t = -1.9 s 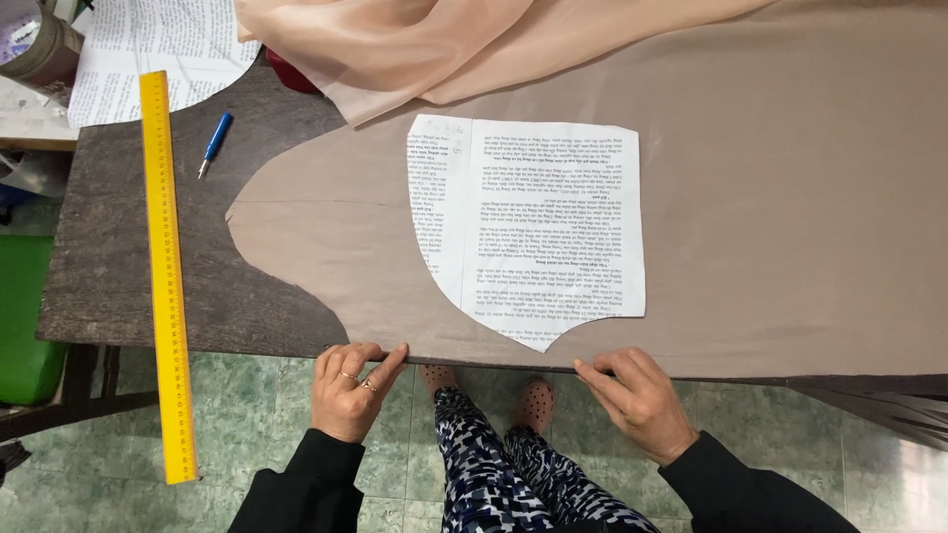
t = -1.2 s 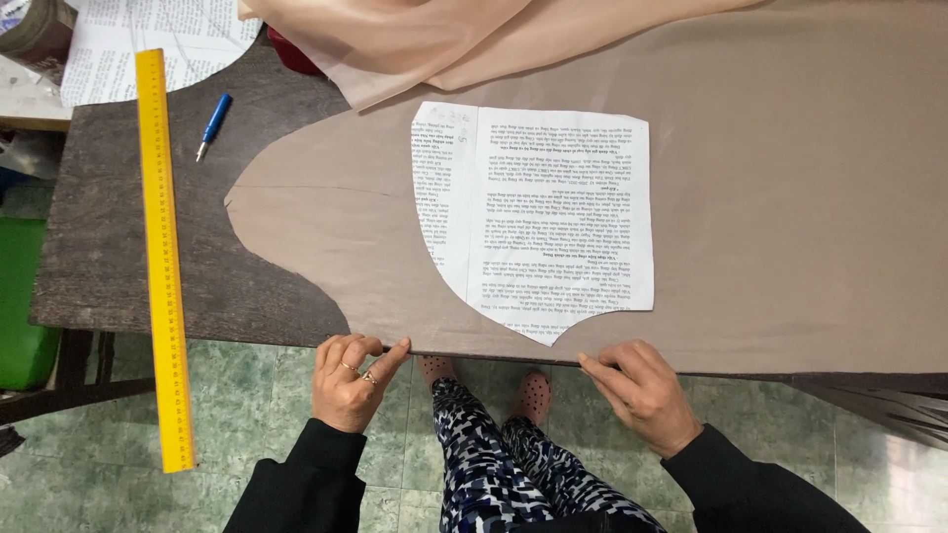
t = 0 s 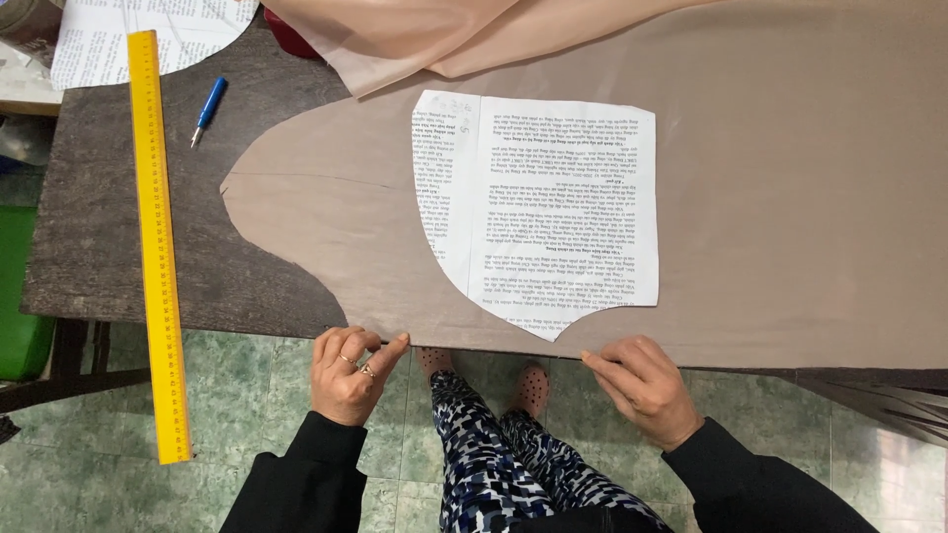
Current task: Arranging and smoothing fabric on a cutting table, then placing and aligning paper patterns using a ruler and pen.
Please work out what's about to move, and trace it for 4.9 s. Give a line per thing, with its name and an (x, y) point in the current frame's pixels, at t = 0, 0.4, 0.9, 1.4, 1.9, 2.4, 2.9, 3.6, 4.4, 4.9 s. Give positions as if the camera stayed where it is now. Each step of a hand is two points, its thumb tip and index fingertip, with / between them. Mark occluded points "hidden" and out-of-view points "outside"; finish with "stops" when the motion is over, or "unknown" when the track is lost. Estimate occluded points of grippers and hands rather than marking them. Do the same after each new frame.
taupe fabric piece: (640, 192) (641, 195) (639, 197) (667, 198) (671, 194) (681, 194) (680, 195) (695, 204) (713, 202) (715, 200)
left hand: (402, 336)/(408, 338) (356, 340)/(362, 333) (349, 337)/(363, 334) (394, 348)/(395, 358) (577, 359)/(600, 348) (578, 352)/(606, 346) (580, 350)/(609, 347) (622, 375)/(641, 358) (706, 368)/(745, 363) (700, 363)/(743, 363)
right hand: (592, 367)/(584, 351) (593, 367)/(584, 350) (591, 368)/(583, 352) (649, 376)/(652, 353) (697, 382)/(703, 359) (712, 380)/(715, 359) (712, 380)/(715, 363) (810, 402)/(832, 381) (824, 387)/(836, 363) (825, 387)/(832, 371)

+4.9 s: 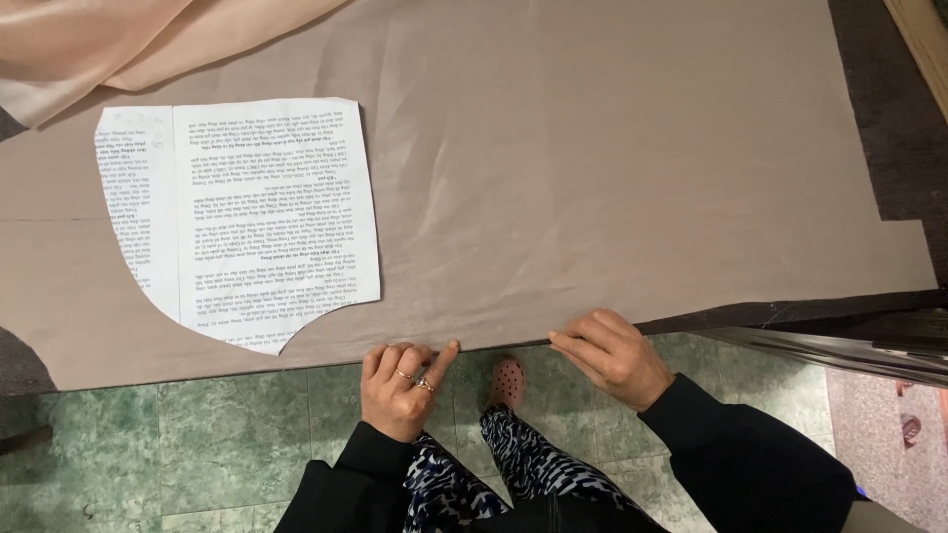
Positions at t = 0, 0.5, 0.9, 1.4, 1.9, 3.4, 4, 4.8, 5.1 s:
taupe fabric piece: (415, 181) (418, 180) (430, 178) (455, 178) (463, 177) (509, 181) (514, 178) (554, 167) (568, 167)
left hand: (433, 346)/(458, 340) (430, 349)/(459, 342) (482, 347)/(497, 338) (507, 344)/(539, 333) (512, 342)/(541, 337) (590, 339)/(609, 329) (592, 337)/(615, 332) (691, 335)/(710, 323) (687, 335)/(710, 321)
right hand: (559, 348)/(551, 333) (558, 350)/(555, 338) (631, 344)/(630, 317) (642, 340)/(638, 318) (643, 342)/(641, 331) (716, 336)/(717, 321) (719, 336)/(720, 323) (794, 336)/(807, 305) (787, 329)/(799, 300)

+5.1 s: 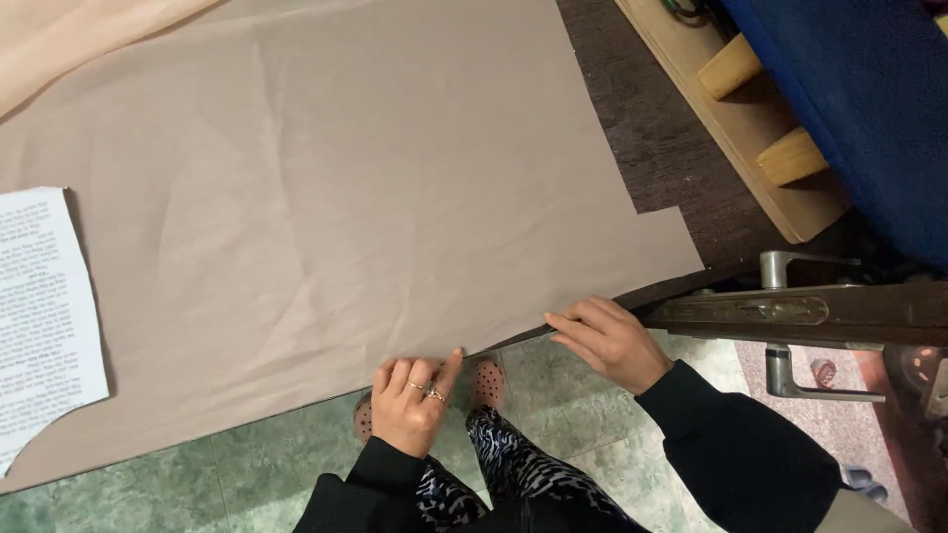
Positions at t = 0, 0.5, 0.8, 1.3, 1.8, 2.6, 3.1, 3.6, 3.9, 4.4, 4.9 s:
taupe fabric piece: (274, 222) (280, 222) (282, 223) (287, 225) (297, 220) (329, 211) (341, 214) stops
left hand: (443, 366)/(459, 349) (434, 362)/(461, 350) (438, 358)/(460, 349) (445, 357)/(463, 350) (480, 349)/(494, 339) (529, 343)/(538, 333) (528, 342)/(539, 329) (545, 336)/(552, 325) stops
right hand: (560, 336)/(547, 311) (558, 334)/(549, 319) (558, 337)/(551, 325) (560, 336)/(552, 323) (569, 329)/(561, 316) (628, 313)/(617, 295) (632, 312)/(618, 299) (651, 313)/(648, 292) stops

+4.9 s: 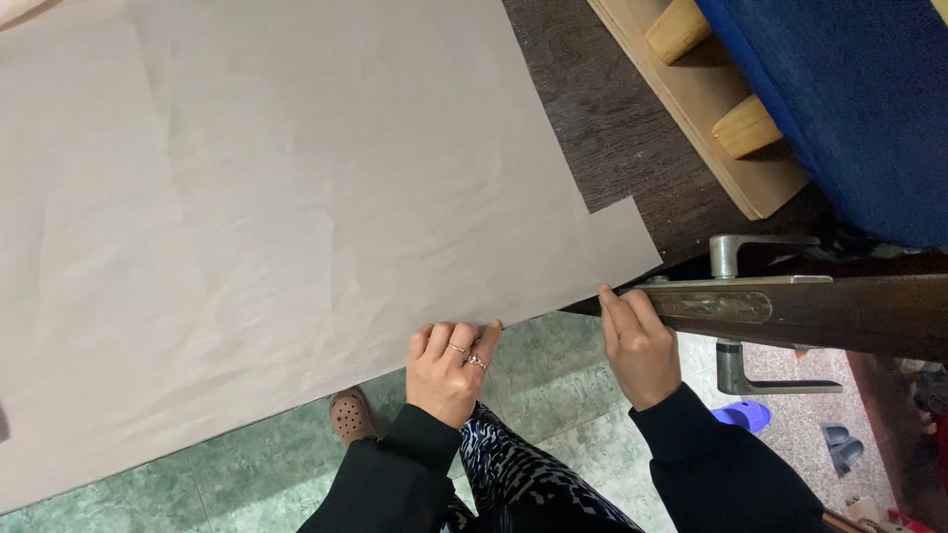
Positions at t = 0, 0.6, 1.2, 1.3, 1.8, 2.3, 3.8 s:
left hand: (487, 338)/(495, 327) (487, 338)/(497, 327) (515, 331)/(518, 323) (515, 330)/(518, 322) (515, 330)/(516, 324) (530, 323)/(531, 317) (484, 329)/(499, 322)
right hand: (607, 300)/(600, 289) (603, 301)/(597, 285) (593, 310)/(576, 292) (592, 310)/(575, 290) (594, 316)/(583, 292) (614, 315)/(614, 281) (610, 313)/(611, 286)

